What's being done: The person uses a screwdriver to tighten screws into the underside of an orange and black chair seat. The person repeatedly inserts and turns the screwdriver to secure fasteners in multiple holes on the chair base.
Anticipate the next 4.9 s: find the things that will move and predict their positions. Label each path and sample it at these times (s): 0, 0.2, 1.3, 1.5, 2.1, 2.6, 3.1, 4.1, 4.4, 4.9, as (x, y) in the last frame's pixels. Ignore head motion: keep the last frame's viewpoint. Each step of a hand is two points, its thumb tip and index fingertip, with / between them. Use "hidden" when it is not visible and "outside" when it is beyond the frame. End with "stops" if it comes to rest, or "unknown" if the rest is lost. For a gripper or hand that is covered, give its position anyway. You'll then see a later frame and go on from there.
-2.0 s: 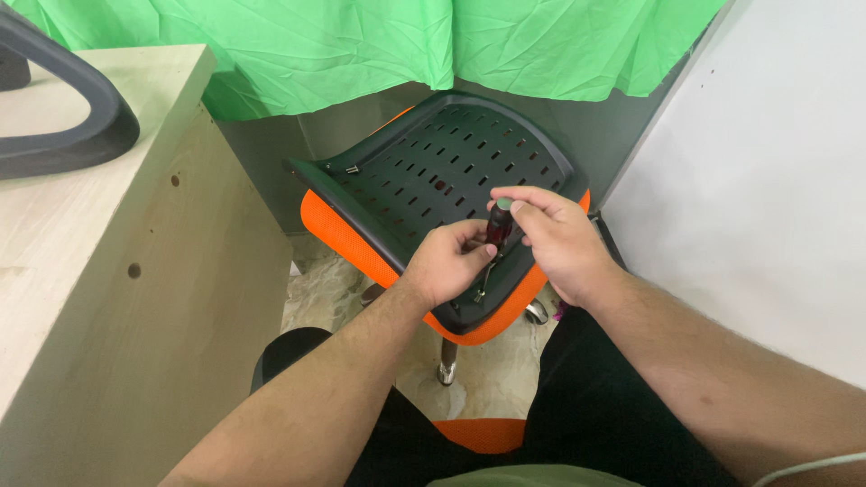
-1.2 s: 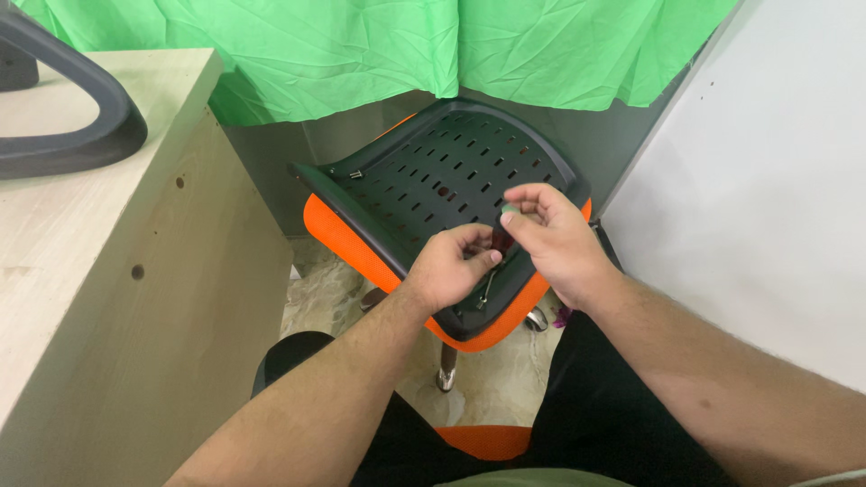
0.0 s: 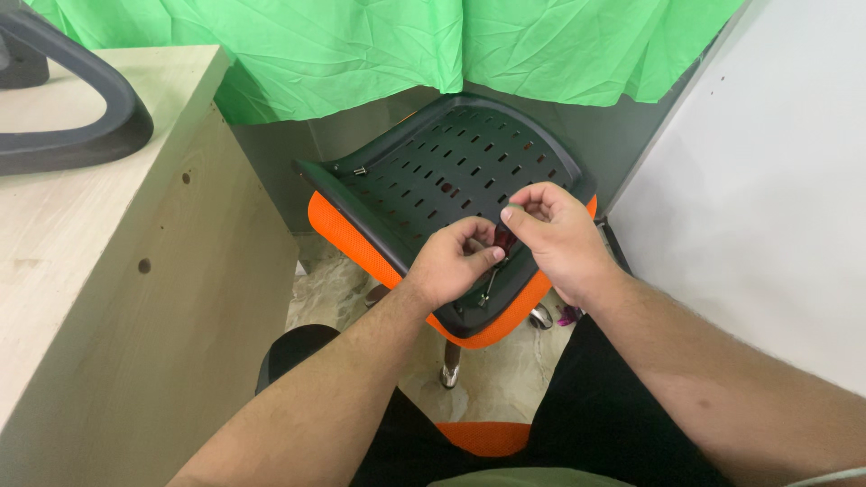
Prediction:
left hand: (501, 255)/(495, 242) (500, 253)/(497, 235) (495, 240)/(500, 226) (501, 253)/(496, 237) (500, 250)/(493, 229) (493, 242)/(502, 231) (501, 247)/(503, 231) (498, 240)/(503, 222) stops

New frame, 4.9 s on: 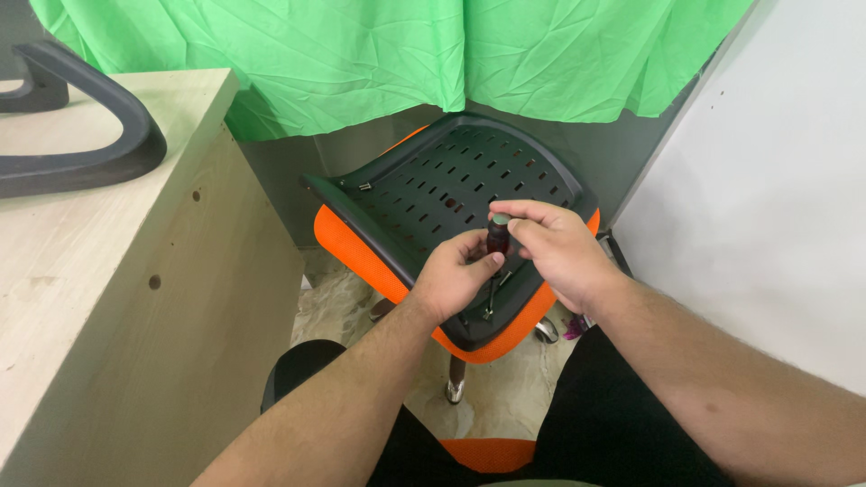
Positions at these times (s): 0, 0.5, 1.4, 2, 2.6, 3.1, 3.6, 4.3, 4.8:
left hand: (505, 258)/(508, 239) (502, 263)/(499, 248) (503, 265)/(501, 250) (500, 263)/(502, 249) (504, 264)/(500, 244) (501, 271)/(492, 247) (505, 269)/(497, 252) (503, 252)/(506, 230) (502, 266)/(493, 247)

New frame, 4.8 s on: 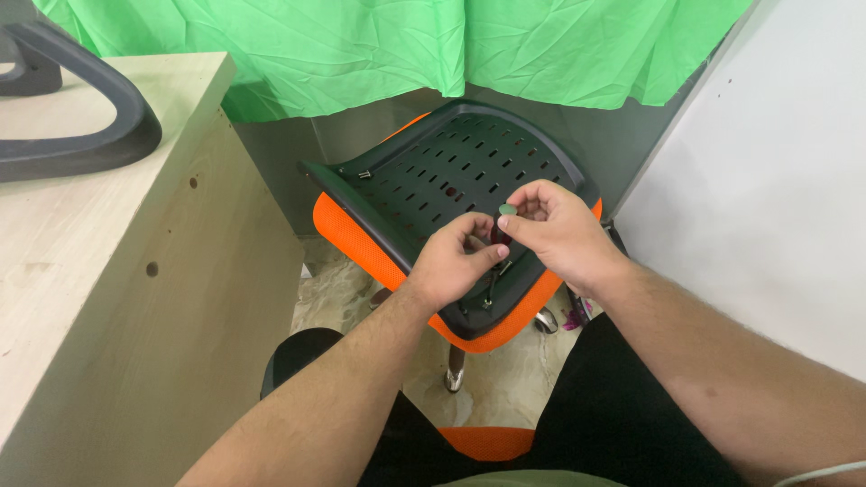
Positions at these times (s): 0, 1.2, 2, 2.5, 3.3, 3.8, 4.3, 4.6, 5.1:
left hand: (503, 253)/(495, 234) (505, 261)/(497, 233) (503, 253)/(505, 235) (504, 262)/(494, 232) (504, 249)/(501, 223) (513, 261)/(500, 216) (508, 253)/(504, 210) (513, 255)/(503, 205) (516, 256)/(494, 203)
right hand: (500, 215)/(502, 202) (509, 228)/(503, 210) (503, 223)/(499, 203) (507, 226)/(498, 209) (505, 221)/(508, 204) (513, 228)/(506, 217) (514, 227)/(501, 209) (511, 227)/(502, 205) (504, 234)/(506, 222)

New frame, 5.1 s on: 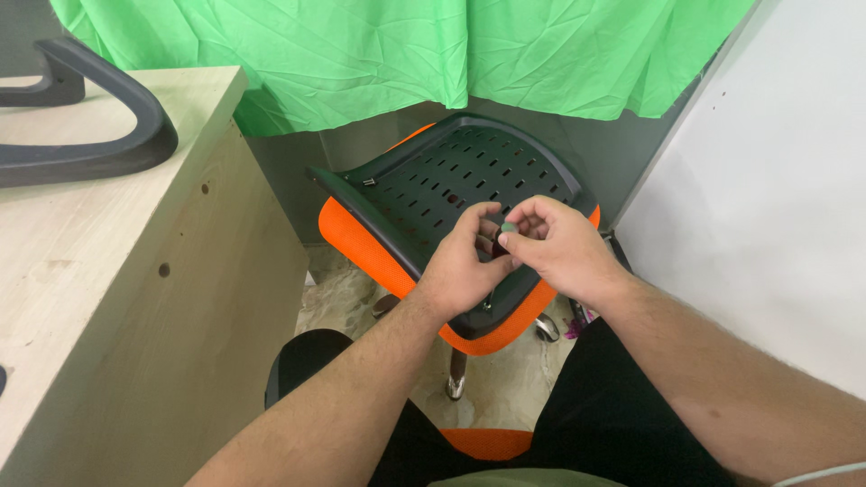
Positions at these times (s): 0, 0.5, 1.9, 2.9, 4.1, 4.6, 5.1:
left hand: (516, 262)/(495, 210) (507, 255)/(495, 203) (510, 255)/(492, 203) (509, 252)/(493, 199) (500, 253)/(492, 205) (511, 261)/(487, 207) (507, 254)/(495, 209)
right hand: (504, 240)/(506, 228) (506, 233)/(493, 220) (506, 233)/(505, 222) (508, 228)/(494, 213) (506, 222)/(495, 202) (500, 242)/(506, 229) (505, 229)/(493, 211)

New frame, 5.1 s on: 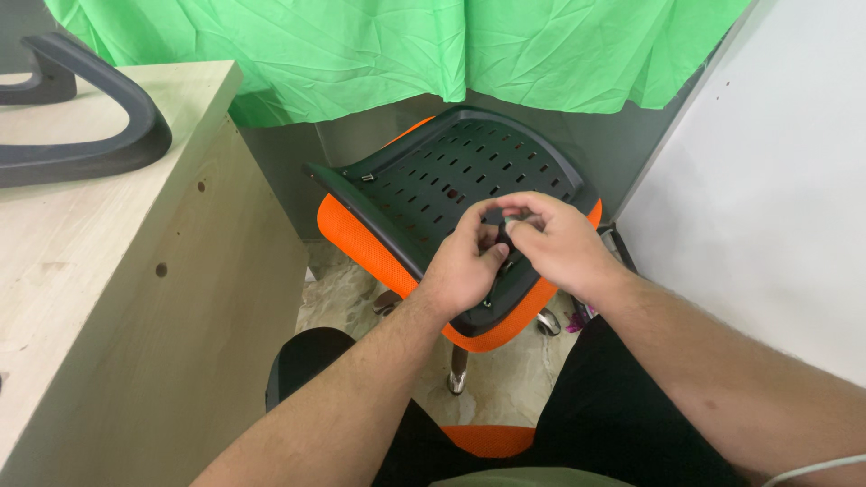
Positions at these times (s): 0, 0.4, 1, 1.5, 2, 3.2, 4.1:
left hand: (509, 249)/(496, 203) (502, 248)/(497, 204) (504, 248)/(493, 209) (520, 261)/(496, 210) (524, 267)/(496, 209) (508, 247)/(497, 195) (513, 251)/(496, 206)
right hand: (506, 223)/(494, 205) (507, 222)/(498, 205) (510, 219)/(507, 204) (502, 234)/(532, 234) (509, 233)/(521, 227) (514, 231)/(502, 212) (506, 232)/(502, 214)

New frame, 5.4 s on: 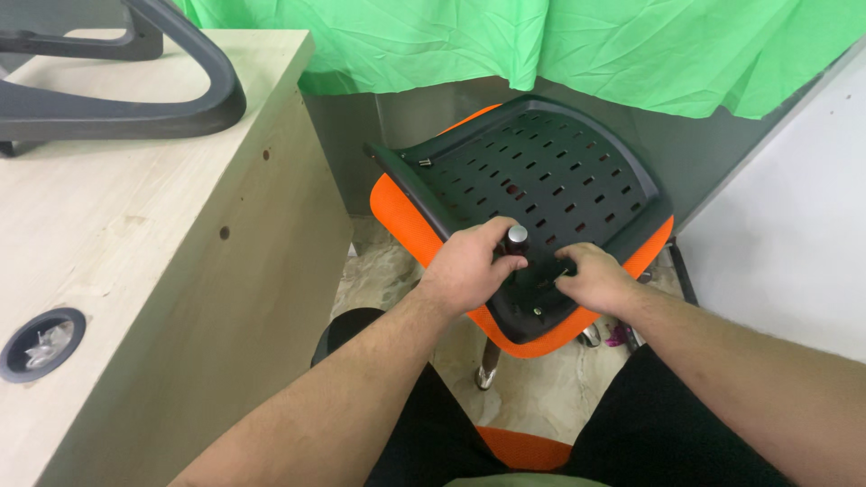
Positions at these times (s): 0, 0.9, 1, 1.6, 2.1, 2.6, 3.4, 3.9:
screwdriver with dark red handle: (518, 252) (507, 239) (507, 240) (509, 238) (506, 238) (507, 240) (490, 231) (495, 242)
long silver screw: (558, 280) (544, 286) (542, 288) hidden hidden hidden (522, 210) (491, 214)
left hand: (523, 264)/(514, 237) (518, 251)/(501, 228) (519, 250)/(502, 228) (518, 246)/(498, 232) (517, 245)/(494, 234) (521, 250)/(497, 239) (510, 235)/(486, 213) (448, 254)/(459, 221)
right hand: (557, 280)/(557, 252) (552, 284)/(555, 281) (553, 289)/(554, 282) (538, 310)/(534, 308) (533, 316)/(521, 311) (528, 317)/(518, 314) (507, 251)/(512, 227) (479, 250)/(483, 230)

